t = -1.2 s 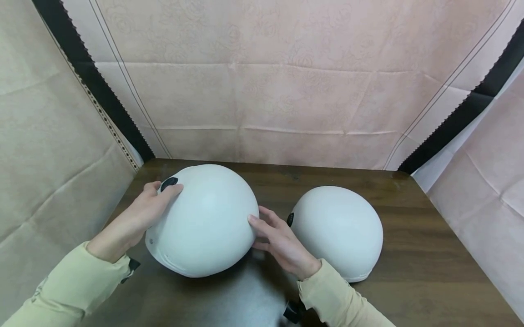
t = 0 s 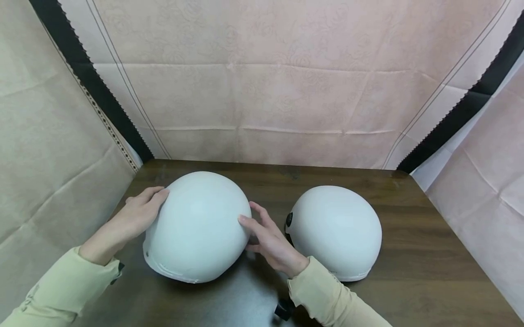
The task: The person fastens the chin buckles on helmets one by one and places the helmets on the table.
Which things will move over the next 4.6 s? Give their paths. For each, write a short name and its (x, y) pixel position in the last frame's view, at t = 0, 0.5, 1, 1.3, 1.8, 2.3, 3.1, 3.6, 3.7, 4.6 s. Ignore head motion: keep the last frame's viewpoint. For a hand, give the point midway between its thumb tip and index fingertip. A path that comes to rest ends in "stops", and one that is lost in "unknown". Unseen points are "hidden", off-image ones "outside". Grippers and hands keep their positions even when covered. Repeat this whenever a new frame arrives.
left hand: (162, 187) (163, 193) (163, 200) (161, 204) (162, 207) (168, 210) (170, 202) (166, 198) (166, 196) (289, 212)
right hand: (244, 209) (241, 210) (239, 213) (237, 215) (236, 216) (232, 218) (232, 223) (234, 223) (234, 223) (341, 201)

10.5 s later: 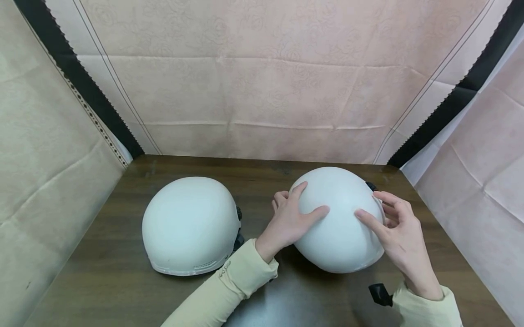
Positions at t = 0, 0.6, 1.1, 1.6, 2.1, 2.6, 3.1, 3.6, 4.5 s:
white helmet: (337, 220) (339, 220) (339, 220) (340, 219) (341, 219) (342, 218) (340, 218) (333, 217) (320, 214)
left hand: (314, 194) (318, 193) (318, 196) (316, 198) (314, 199) (316, 199) (311, 199) (305, 196) (293, 188)
right hand: (366, 202) (366, 203) (364, 205) (364, 206) (374, 209) (371, 211) (359, 214) (360, 213) (374, 210)

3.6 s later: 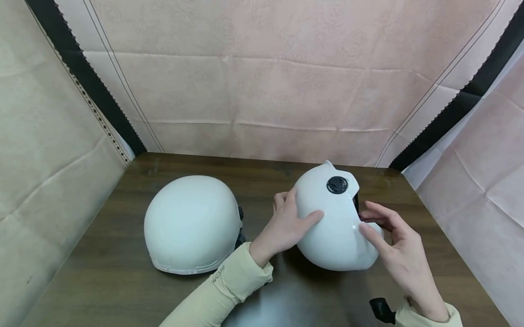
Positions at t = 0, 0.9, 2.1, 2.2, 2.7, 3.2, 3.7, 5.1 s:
white helmet: (336, 219) (323, 215) (318, 224) stops
left hand: (308, 197) (296, 189) (274, 192) (273, 193) (276, 198) (274, 203) (300, 196) (335, 208)
right hand: (363, 215) (376, 212) (373, 218) (375, 217) (374, 228) (370, 241) (387, 221) (340, 211)

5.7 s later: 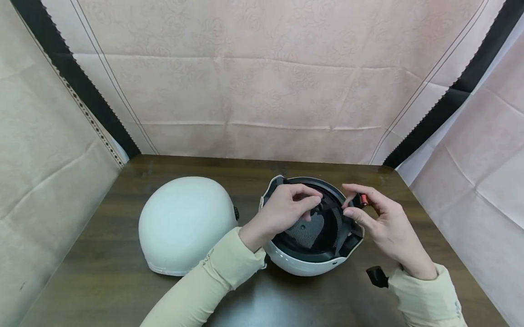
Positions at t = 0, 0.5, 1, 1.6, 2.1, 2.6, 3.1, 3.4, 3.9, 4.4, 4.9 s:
left hand: (320, 198) (311, 188) (313, 190) (321, 203) (324, 205) (325, 206) (324, 207) (325, 208) (325, 209) (322, 209) (301, 201)
right hand: (345, 200) (355, 195) (349, 198) (339, 203) (336, 207) (335, 208) (332, 209) (333, 209) (328, 210) (327, 209) (326, 215)

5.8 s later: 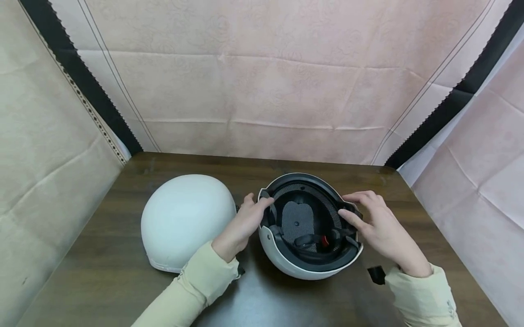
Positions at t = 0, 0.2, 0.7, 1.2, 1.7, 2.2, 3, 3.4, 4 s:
left hand: (258, 195) (260, 194) (263, 198) (275, 204) (276, 208) (279, 209) (288, 216) (291, 215) (293, 213)
right hand: (341, 206) (349, 208) (350, 213) (324, 224) (297, 244) (304, 227) (325, 216) (323, 212) (304, 242)

